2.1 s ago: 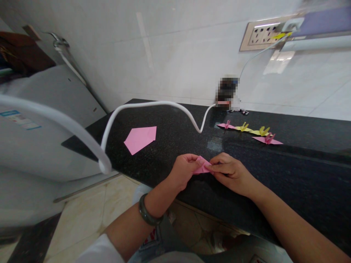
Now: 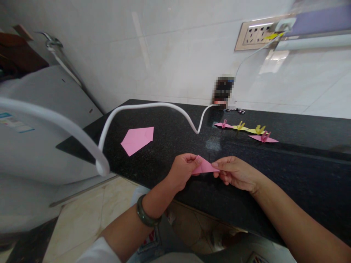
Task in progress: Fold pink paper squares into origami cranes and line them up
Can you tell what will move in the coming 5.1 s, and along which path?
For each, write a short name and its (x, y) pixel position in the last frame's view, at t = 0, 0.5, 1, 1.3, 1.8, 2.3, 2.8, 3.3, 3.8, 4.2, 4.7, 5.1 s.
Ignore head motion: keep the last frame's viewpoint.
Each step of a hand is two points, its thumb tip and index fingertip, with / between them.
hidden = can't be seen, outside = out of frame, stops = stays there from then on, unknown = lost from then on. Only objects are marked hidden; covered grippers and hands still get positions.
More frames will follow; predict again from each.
folded pink origami paper: (204, 167) (206, 169) (206, 170) (207, 171) (207, 170) (207, 170) (206, 169) (206, 165) (204, 169) (205, 169) (209, 171) (205, 166)
left hand: (204, 158)/(203, 161) (207, 161)/(206, 164) (208, 161)/(207, 165) (209, 163)/(208, 166) (207, 162)/(206, 165) (207, 162)/(207, 165) (206, 161)/(206, 164) (204, 158)/(203, 163) (207, 159)/(208, 162) (207, 161)/(207, 162) (209, 164)/(209, 167) (205, 161)/(205, 162)
right hand: (213, 166)/(214, 171) (213, 167)/(214, 172) (212, 165)/(212, 172) (211, 167)/(211, 172) (213, 166)/(213, 173) (212, 167)/(213, 172) (214, 169)/(215, 172) (225, 168)/(224, 172) (208, 166)/(212, 172) (208, 166)/(208, 169) (210, 162)/(209, 165) (214, 164)/(214, 168)

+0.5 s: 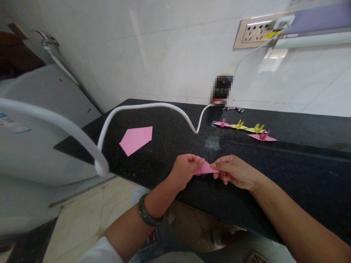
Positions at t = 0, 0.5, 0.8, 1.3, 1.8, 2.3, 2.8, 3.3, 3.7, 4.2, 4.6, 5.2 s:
left hand: (206, 160)/(205, 163) (207, 160)/(206, 164) (208, 162)/(207, 165) (206, 161)/(205, 164) (206, 161)/(206, 164) (205, 160)/(205, 164) (203, 157)/(202, 163) (206, 159)/(207, 161) (206, 160)/(206, 161) (208, 163)/(208, 166) (204, 160)/(204, 161) (204, 160)/(202, 155)
right hand: (212, 166)/(213, 171) (211, 165)/(211, 172) (210, 166)/(210, 171) (212, 165)/(212, 172) (211, 166)/(212, 171) (213, 169)/(214, 171) (224, 167)/(223, 171) (207, 165)/(211, 171) (207, 165)/(207, 168) (209, 161)/(208, 165) (213, 163)/(213, 167) (213, 159)/(211, 162)

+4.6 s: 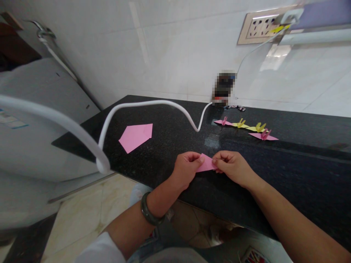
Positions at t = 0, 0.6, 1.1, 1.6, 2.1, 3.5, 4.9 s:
folded pink origami paper: (206, 164) (208, 164) (204, 158) (207, 160) (207, 154) (212, 156) (222, 162)
left hand: (205, 159)/(206, 160) (205, 159)/(203, 154) (203, 153)/(202, 149) (203, 154)/(204, 151) (201, 151)/(202, 154) (202, 152)/(202, 155) (216, 164)/(215, 166)
right hand: (214, 162)/(214, 166) (215, 158)/(212, 160) (215, 159)/(210, 150) (218, 155)/(214, 146) (213, 163)/(211, 157) (212, 161)/(210, 158) (217, 156)/(216, 152)

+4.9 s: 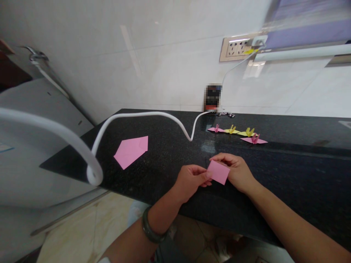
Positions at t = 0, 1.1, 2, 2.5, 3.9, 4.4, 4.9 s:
folded pink origami paper: (218, 172) (209, 165) (210, 169) (210, 173) (203, 162) (204, 164) (206, 166)
left hand: (213, 174)/(212, 176) (211, 173)/(208, 175) (211, 173)/(208, 182) (209, 171)/(207, 185) (202, 165)/(206, 166) (203, 165)/(206, 170) (206, 168)/(208, 173)
right hand: (213, 166)/(211, 162) (214, 161)/(209, 162) (213, 163)/(211, 168) (212, 165)/(210, 170) (205, 173)/(210, 176) (209, 166)/(213, 175) (214, 160)/(215, 169)

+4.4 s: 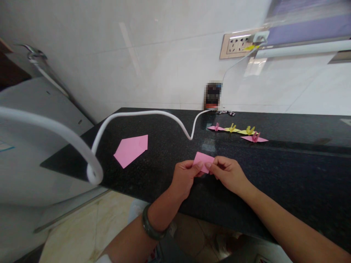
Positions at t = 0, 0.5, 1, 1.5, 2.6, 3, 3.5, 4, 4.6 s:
folded pink origami paper: (203, 162) (205, 165) (213, 174) (205, 171) (202, 166) (203, 166) (206, 166) (205, 167) (203, 169)
left hand: (203, 164)/(206, 168) (205, 166)/(207, 171) (212, 174)/(209, 183) (203, 164)/(205, 164) (198, 162)/(199, 162) (200, 163)/(202, 163) (200, 161)/(204, 159) (199, 160)/(204, 158) (197, 161)/(202, 163)
right hand: (208, 165)/(213, 173) (214, 159)/(214, 168) (213, 160)/(210, 165) (207, 168)/(209, 171) (208, 166)/(211, 162) (210, 165)/(211, 164) (214, 165)/(208, 159) (213, 168)/(205, 161) (213, 174)/(202, 168)

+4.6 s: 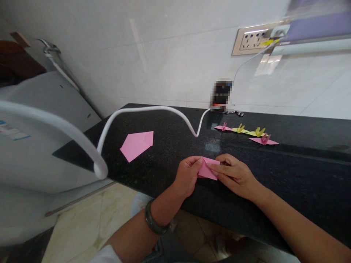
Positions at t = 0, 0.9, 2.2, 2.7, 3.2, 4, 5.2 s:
folded pink origami paper: (208, 169) (208, 169) (211, 172) (211, 168) (216, 171) (206, 159) (208, 160)
left hand: (203, 160)/(208, 162) (205, 161)/(207, 163) (206, 163)/(209, 171) (206, 162)/(208, 167) (217, 171)/(217, 178) (205, 158)/(212, 166) (207, 160)/(213, 170)
right hand: (219, 174)/(207, 167) (216, 163)/(215, 163) (212, 172)/(219, 177) (214, 166)/(217, 173) (218, 164)/(216, 169) (217, 169)/(214, 162) (219, 166)/(213, 166)

